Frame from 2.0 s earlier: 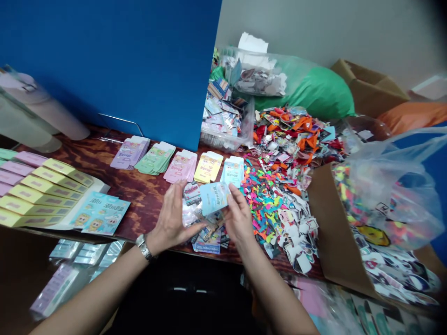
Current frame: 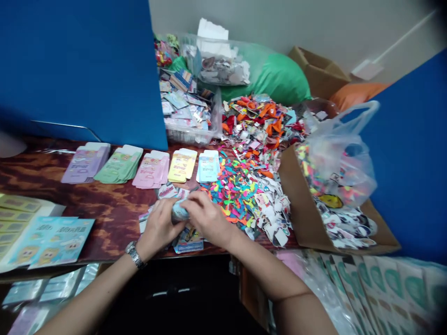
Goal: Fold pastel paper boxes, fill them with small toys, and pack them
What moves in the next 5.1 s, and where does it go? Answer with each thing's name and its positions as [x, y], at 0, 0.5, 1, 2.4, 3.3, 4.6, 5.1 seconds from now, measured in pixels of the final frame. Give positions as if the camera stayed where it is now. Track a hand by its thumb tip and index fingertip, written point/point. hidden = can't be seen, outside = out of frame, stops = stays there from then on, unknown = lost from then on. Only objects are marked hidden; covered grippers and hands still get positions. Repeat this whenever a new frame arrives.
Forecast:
light blue paper box: [180, 212] [191, 210] [195, 212] [202, 207] [200, 204] [197, 211] [197, 216]
small white and pink toy: hidden [268, 198] [251, 196] hidden hidden hidden hidden
small white and blue toy: hidden hidden hidden hidden [287, 149] [210, 207] [206, 216]
left hand: [185, 216]/[182, 202] [192, 220]/[188, 196] [195, 220]/[191, 197] [200, 216]/[200, 192] [204, 214]/[196, 193] [198, 223]/[197, 195] [196, 231]/[205, 201]
right hand: [190, 211]/[178, 206] [267, 196]/[268, 191] [257, 192]/[255, 190] [216, 211]/[205, 206] [286, 152]/[283, 151] [220, 202]/[213, 202] [223, 204]/[213, 201]

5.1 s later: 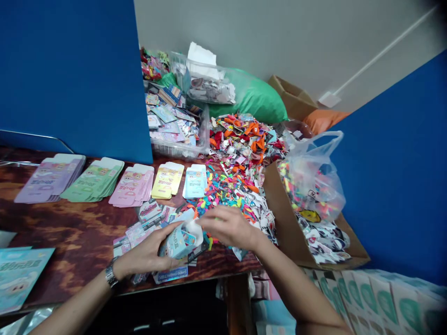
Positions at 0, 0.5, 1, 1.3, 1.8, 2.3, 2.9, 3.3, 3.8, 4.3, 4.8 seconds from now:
light blue paper box: [180, 239] [180, 229] [180, 231] [179, 225] [169, 223] [166, 232] [157, 245] [165, 237] [164, 231] [167, 235] [164, 237]
small white and blue toy: [189, 238] [187, 227] [187, 231] [183, 225] [174, 224] hidden hidden hidden hidden hidden hidden
small wrapped trinket: hidden hidden hidden [221, 166] [183, 219] [170, 232] hidden hidden hidden hidden hidden
left hand: [177, 257]/[189, 222] [182, 241]/[179, 211] [182, 243]/[176, 213] [182, 235]/[174, 208] [170, 232]/[162, 208] [170, 240]/[161, 220] [169, 249]/[153, 228] [168, 245]/[162, 227] [164, 239]/[156, 216] [166, 243]/[163, 220] [168, 246]/[162, 222]
right hand: [208, 226]/[198, 222] [223, 191]/[222, 190] [228, 169]/[225, 165] [221, 165]/[221, 165] [189, 224]/[184, 220] [180, 236]/[179, 244] [186, 254]/[176, 250] [182, 243]/[181, 249] [203, 237]/[199, 250] [196, 243]/[195, 254] [174, 245]/[171, 244]

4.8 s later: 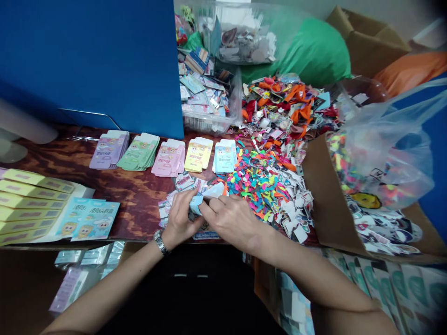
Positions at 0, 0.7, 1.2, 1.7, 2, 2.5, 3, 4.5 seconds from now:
light blue paper box: [200, 203] [199, 203] [201, 204] [200, 206] [198, 205] [198, 207] [197, 207] [109, 224]
light blue paper box: hidden hidden hidden hidden hidden hidden [217, 159] [206, 185]
left hand: [204, 211]/[199, 189] [208, 213]/[190, 182] [205, 217]/[200, 194] [207, 216]/[190, 184] [206, 216]/[191, 184] [206, 217]/[191, 184] [205, 215]/[187, 182] [222, 203]/[191, 166]
right hand: [211, 210]/[207, 209] [221, 206]/[212, 201] [215, 207]/[204, 192] [211, 203]/[202, 195] [215, 201]/[200, 192] [207, 201]/[200, 195] [207, 214]/[205, 193] [214, 180]/[205, 175]

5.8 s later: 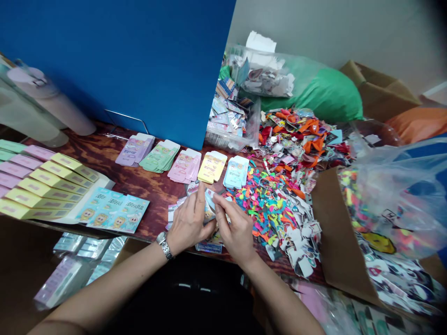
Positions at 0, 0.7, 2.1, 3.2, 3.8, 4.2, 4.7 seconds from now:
light blue paper box: [210, 206] [213, 201] [210, 205] [216, 212] [219, 213] stops
shiny picture card: hidden hidden [249, 197] [216, 211] hidden hidden hidden
left hand: [215, 215]/[203, 183] [209, 227]/[202, 190] [213, 217]/[206, 197] [214, 221]/[213, 197] [218, 221]/[218, 198] stops
right hand: [218, 210]/[210, 197] [227, 199]/[229, 183] [269, 193]/[270, 188] [246, 201]/[243, 194] [230, 223]/[226, 209] [269, 186]/[265, 182] [278, 202]/[282, 190]

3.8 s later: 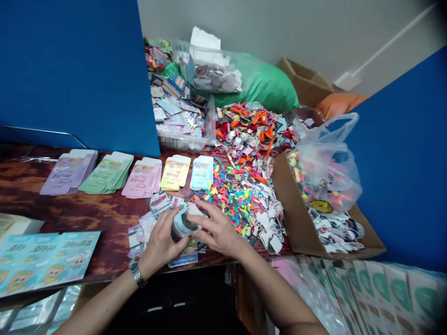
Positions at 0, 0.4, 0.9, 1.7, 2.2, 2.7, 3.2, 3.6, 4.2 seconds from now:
light blue paper box: [184, 222] [188, 227] [187, 225] [187, 226] [188, 226] [194, 216] [192, 214] [189, 218] [190, 217]
small orange plastic toy: hidden hidden hidden hidden [226, 195] [204, 208] hidden hidden hidden
right hand: [195, 231]/[190, 217] [234, 180]/[230, 177] [245, 193]/[246, 181] [249, 187]/[246, 184] [227, 199]/[225, 196] [207, 216]/[208, 219] [213, 201]/[204, 195] [232, 179]/[229, 179] [241, 155]/[237, 152]

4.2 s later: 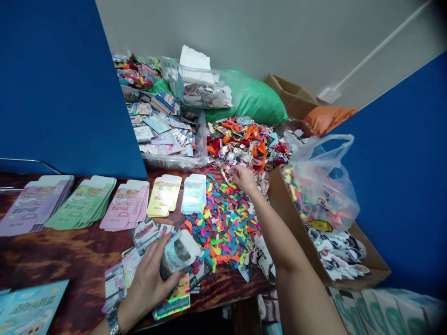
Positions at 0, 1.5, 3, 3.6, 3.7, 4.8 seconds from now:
light blue paper box: [178, 254] [173, 247] [173, 252] [167, 271] [169, 272] [160, 281]
small pale pink toy packet: [233, 172] [176, 238] hidden hidden hidden hidden
small pink and dark red trinket: hidden hidden [179, 240] [174, 252] hidden hidden
left hand: [176, 263]/[171, 234] [180, 257]/[168, 230] [178, 262]/[166, 235] [172, 276]/[166, 246] [171, 278]/[168, 249] [171, 284]/[157, 255]
right hand: [234, 173]/[230, 170] [181, 244]/[177, 233] [193, 231]/[193, 222] [177, 257]/[171, 247] [178, 253]/[174, 248] [176, 274]/[164, 265]

